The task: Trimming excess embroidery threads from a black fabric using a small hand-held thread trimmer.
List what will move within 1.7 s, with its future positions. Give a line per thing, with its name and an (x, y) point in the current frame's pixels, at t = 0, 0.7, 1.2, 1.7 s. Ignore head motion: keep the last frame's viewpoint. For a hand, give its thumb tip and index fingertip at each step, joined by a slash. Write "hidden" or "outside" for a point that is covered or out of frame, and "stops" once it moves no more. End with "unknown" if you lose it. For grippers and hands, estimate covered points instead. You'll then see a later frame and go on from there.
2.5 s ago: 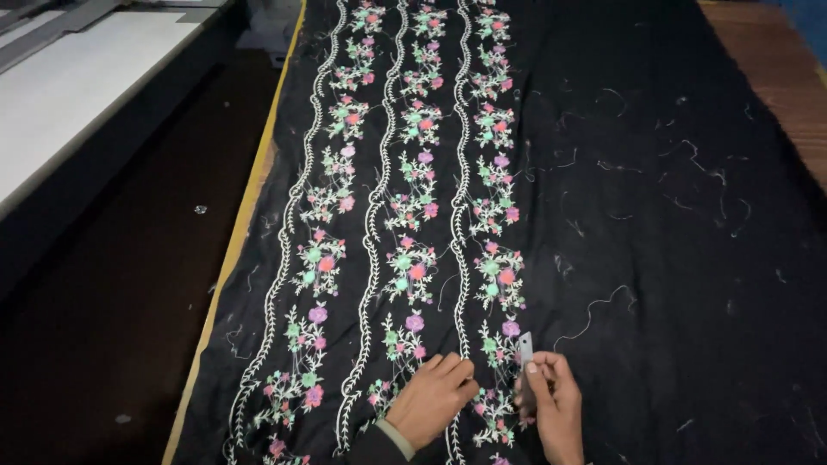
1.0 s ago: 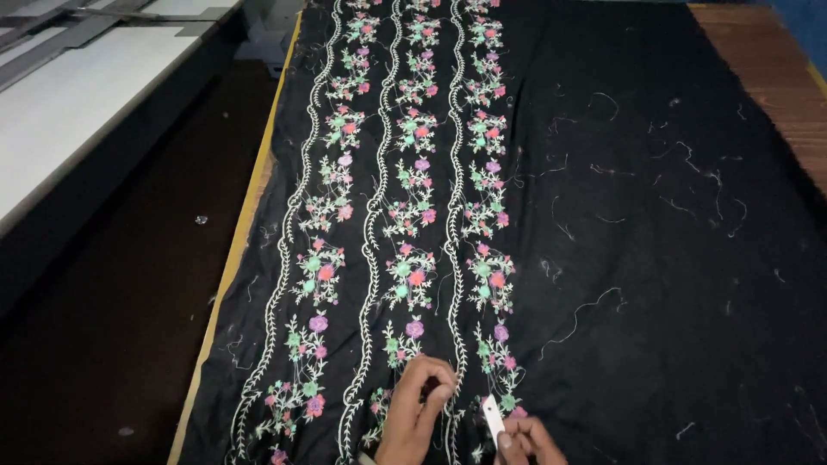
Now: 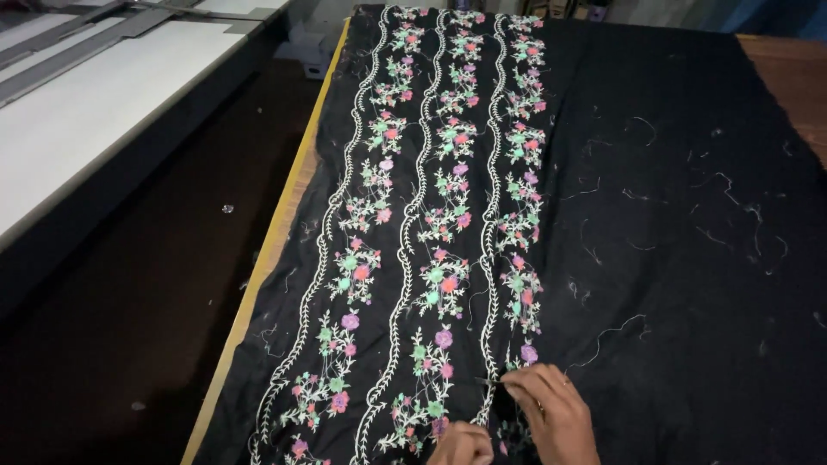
small metal thread trimmer: (500, 384) (493, 411) (665, 407) (637, 396)
left hand: (488, 455)/outside (491, 461)/outside (140, 380)/(111, 334) (541, 406)/(550, 355)
right hand: (511, 385)/(503, 380) (504, 410)/(498, 408) (673, 421)/(671, 417) (641, 410)/(639, 409)

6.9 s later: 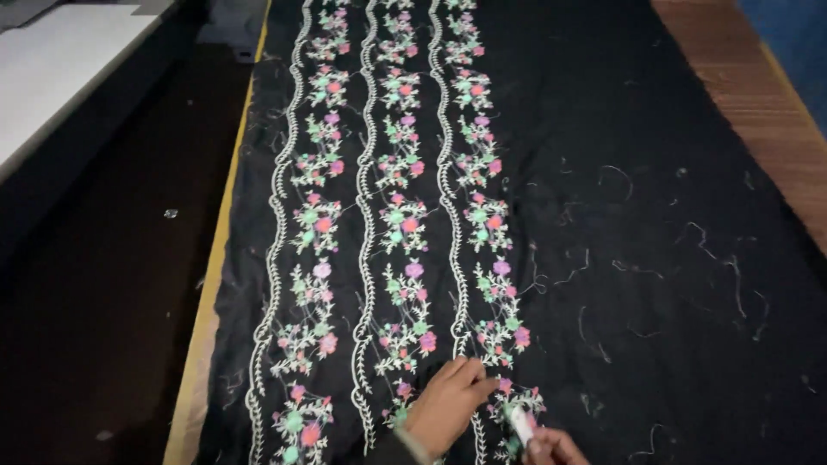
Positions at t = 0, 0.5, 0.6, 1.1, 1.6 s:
small metal thread trimmer: (521, 425) (518, 416) (520, 415) (508, 411) (521, 389)
left hand: (480, 397)/(499, 383) (467, 398)/(473, 402) (474, 391)/(481, 390) (472, 394)/(476, 393) (476, 376)/(471, 386)
right hand: (531, 442)/(529, 437) (520, 425)/(522, 429) (523, 424)/(520, 428) (513, 419)/(509, 434) (524, 403)/(521, 406)

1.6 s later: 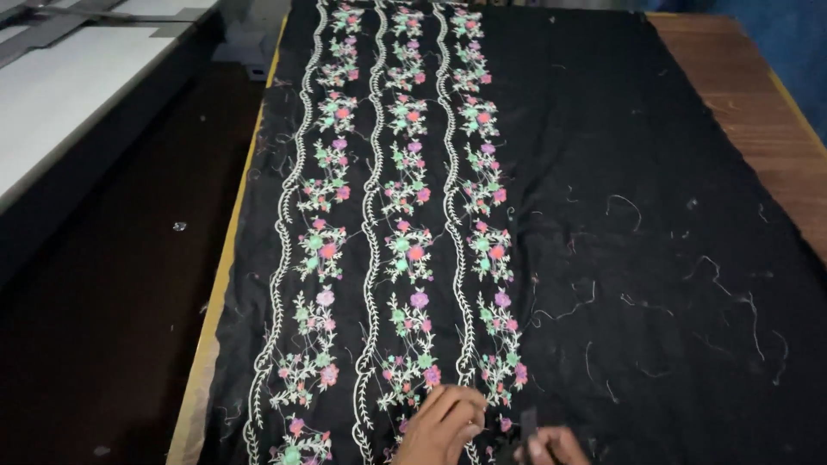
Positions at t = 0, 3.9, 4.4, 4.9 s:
small metal thread trimmer: (529, 428) (538, 374) (545, 353) (559, 364)
right hand: (531, 443)/(528, 446) (548, 383)/(542, 380) (544, 365)/(543, 364) (561, 373)/(557, 371)

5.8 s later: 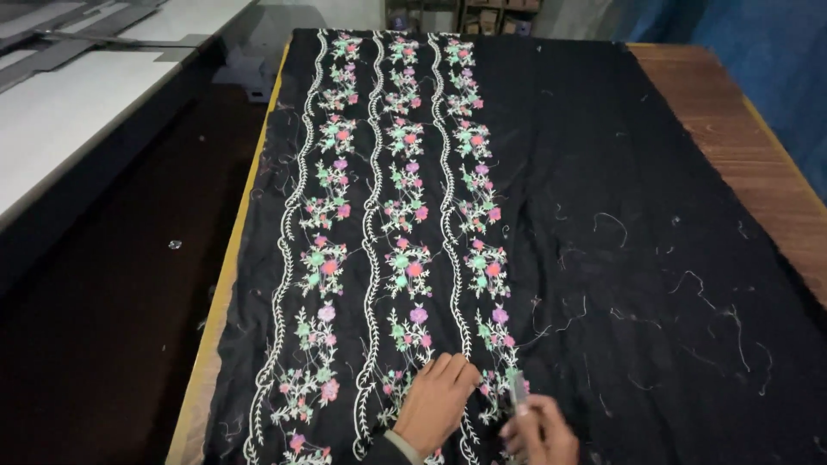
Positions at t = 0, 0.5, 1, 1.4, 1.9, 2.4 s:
small metal thread trimmer: (518, 391) (480, 375) (499, 401) (436, 374) (420, 381) (390, 393)
left hand: (461, 385)/(470, 387) (454, 371)/(455, 374) (171, 451)/(152, 412) (365, 378)/(378, 372) (367, 387)/(370, 388) (361, 379)/(361, 381)
right hand: (522, 405)/(515, 406) (479, 389)/(473, 396) (505, 415)/(504, 418) (440, 380)/(432, 389) (426, 387)/(423, 402) (395, 396)/(395, 412)

